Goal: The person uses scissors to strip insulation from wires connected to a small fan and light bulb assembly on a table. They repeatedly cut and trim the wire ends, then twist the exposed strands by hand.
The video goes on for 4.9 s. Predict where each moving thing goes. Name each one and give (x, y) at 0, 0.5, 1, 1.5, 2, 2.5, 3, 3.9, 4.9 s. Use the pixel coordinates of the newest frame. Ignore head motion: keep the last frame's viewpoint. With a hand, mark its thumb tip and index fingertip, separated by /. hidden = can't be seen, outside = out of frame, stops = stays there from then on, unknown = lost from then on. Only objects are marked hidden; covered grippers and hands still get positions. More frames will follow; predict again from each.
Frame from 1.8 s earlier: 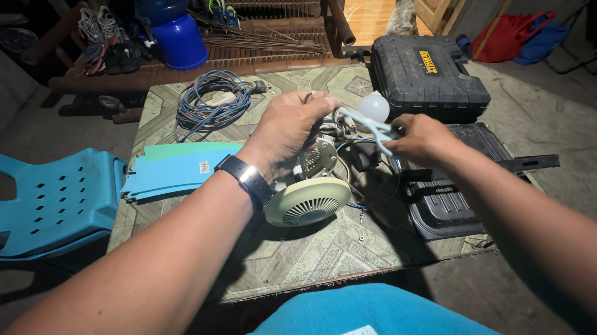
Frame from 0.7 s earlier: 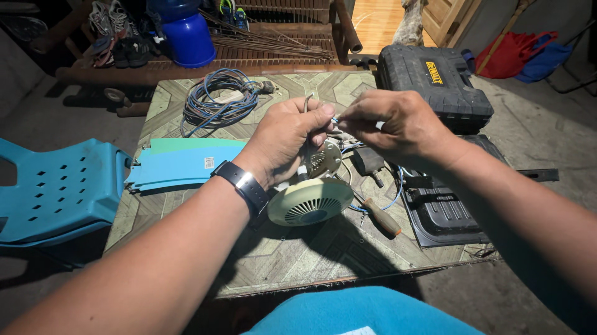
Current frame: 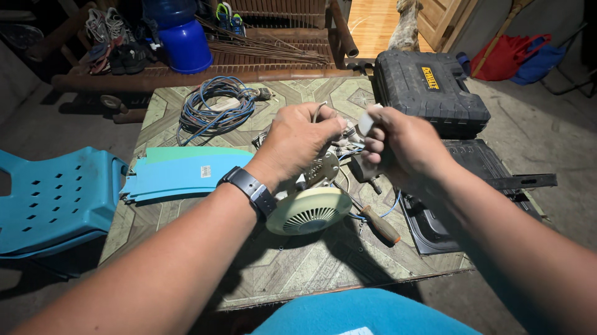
right hand: (363, 110)/(370, 127) (357, 124)/(361, 130) (362, 133)/(362, 109) (362, 125)/(365, 135) (359, 139)/(355, 118) (364, 122)/(372, 135) (360, 135)/(356, 116) (383, 106)/(379, 118) (389, 107)/(387, 118)

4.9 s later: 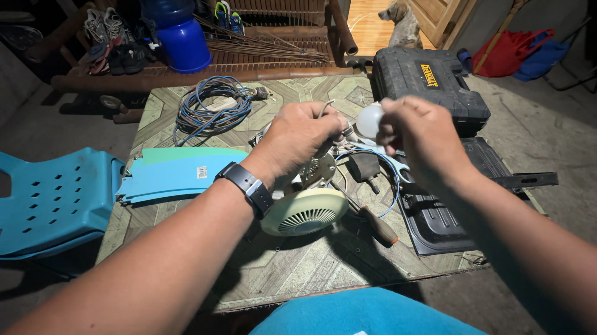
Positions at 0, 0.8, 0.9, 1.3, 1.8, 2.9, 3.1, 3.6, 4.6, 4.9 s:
light blue scissors: (390, 160) (390, 160) (390, 160) (390, 160) (390, 160) (390, 160) (390, 160) (390, 160) (377, 149) (380, 151)
left hand: (342, 123)/(339, 134) (350, 129)/(344, 132) (348, 129)/(343, 131) (348, 125)/(344, 132) (340, 122)/(342, 128) (335, 117)/(336, 123) (325, 112)/(326, 119) (334, 121)/(334, 118) (325, 119)/(329, 121) (327, 124)/(326, 124)
right hand: (387, 106)/(385, 117) (358, 121)/(361, 135) (363, 125)/(372, 137) (372, 126)/(369, 114) (350, 124)/(361, 130) (350, 122)/(345, 120) (352, 113)/(349, 116) (357, 127)/(347, 112) (403, 165)/(400, 148) (406, 167)/(399, 146)

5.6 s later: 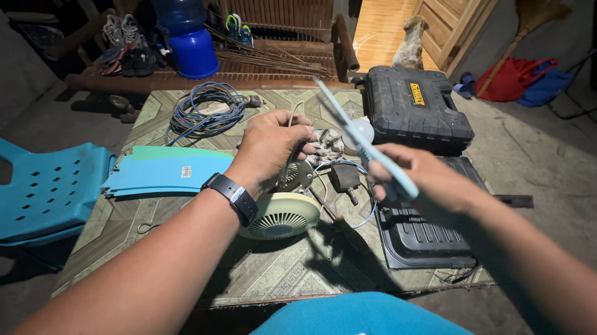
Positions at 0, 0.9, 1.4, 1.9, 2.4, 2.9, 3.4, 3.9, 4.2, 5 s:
light blue scissors: (362, 141) (351, 152) (366, 136) (347, 156) (336, 154) (339, 154) (345, 160) (346, 155) stops
left hand: (310, 129)/(312, 129) (298, 126)/(297, 118) (298, 124)/(295, 115) (298, 128)/(299, 118) (296, 132)/(300, 128) (296, 129)/(299, 126) (294, 124)/(297, 126) (299, 128)/(299, 125) (300, 127)/(297, 126) (296, 131)/(297, 129)
right hand: (372, 168)/(360, 164) (350, 188)/(356, 167) (367, 166)/(357, 153) (351, 200)/(361, 154) (341, 198)/(350, 155) (347, 192)/(348, 154) (354, 195)/(350, 166) (370, 178)/(356, 186) (367, 177)/(353, 175) (351, 196)/(358, 167)

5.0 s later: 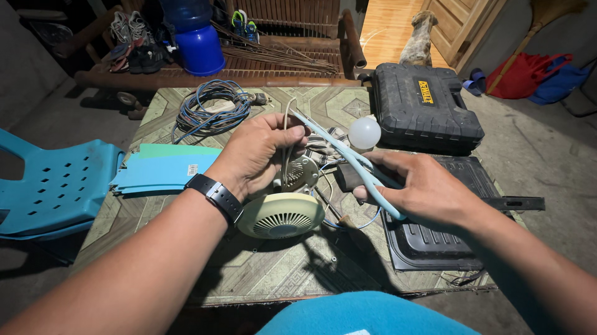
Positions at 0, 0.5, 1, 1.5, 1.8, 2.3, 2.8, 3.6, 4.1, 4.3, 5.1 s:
light blue scissors: (347, 154) (352, 152) (358, 152) (382, 126) (374, 130) (370, 138) (351, 151) (346, 152) (349, 159) (348, 157) (341, 159)
left hand: (300, 129)/(301, 127) (301, 135)/(303, 127) (302, 130)/(302, 124) (298, 130)/(297, 120) (298, 128)/(298, 119) (305, 132)/(304, 122) (303, 141)/(307, 121) (304, 137)/(310, 133) (299, 127)/(299, 128) (286, 119)/(292, 122) (304, 133)/(305, 142)
right hand: (355, 196)/(363, 166) (362, 195)/(375, 153) (364, 189)/(370, 157) (386, 157)/(385, 143) (375, 163)/(370, 147) (376, 167)/(367, 155) (360, 196)/(364, 149) (362, 198)/(368, 152) (358, 192)/(350, 163) (361, 186)/(347, 170) (353, 202)/(353, 164)

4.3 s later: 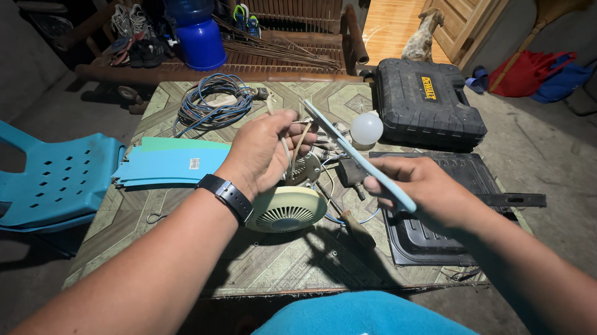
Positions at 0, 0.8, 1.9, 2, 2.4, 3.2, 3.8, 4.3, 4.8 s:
light blue scissors: (353, 154) (346, 155) (349, 156) (349, 156) (349, 157) (349, 155) (333, 128) (340, 148) (350, 154)
left hand: (291, 115)/(297, 119) (309, 129)/(310, 138) (314, 129)/(313, 132) (313, 129)/(310, 132) (315, 129)/(314, 132) (318, 123)/(315, 137) (316, 122)/(318, 128) (317, 121)/(313, 123) (319, 131)/(317, 134)
right hand: (365, 182)/(351, 167) (356, 199)/(357, 161) (353, 197)/(356, 162) (354, 198)/(358, 166) (358, 197)/(356, 165) (346, 185)/(352, 179) (347, 141)/(337, 116) (344, 202)/(348, 169) (339, 169)/(358, 192)

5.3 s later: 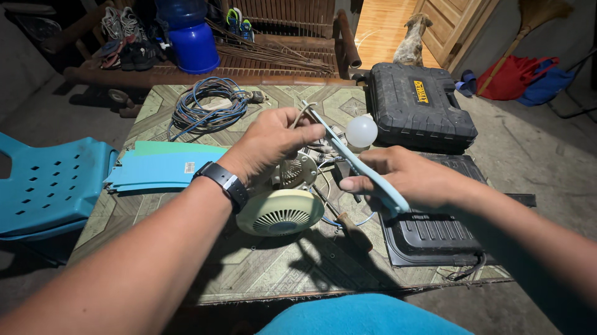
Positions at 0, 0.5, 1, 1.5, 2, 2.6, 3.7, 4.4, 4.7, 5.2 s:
light blue scissors: (351, 155) (353, 144) (383, 155) (392, 163) stops
left hand: (319, 132)/(312, 136) (322, 126)/(312, 122) (311, 117)/(313, 128) (311, 118)/(311, 127) (319, 121)/(313, 133) (320, 123)/(318, 134) (319, 123)/(322, 132) (326, 128)/(328, 133) (322, 123)/(326, 129) (324, 126)/(323, 125)
right hand: (341, 184)/(348, 188) (336, 158)/(345, 176) (398, 178)/(409, 151) (414, 182)/(412, 160) (371, 138)/(359, 114) (331, 129)/(330, 134) (334, 129)/(325, 120) (343, 125)/(340, 129) (386, 97)/(382, 100) (333, 101)/(336, 106)

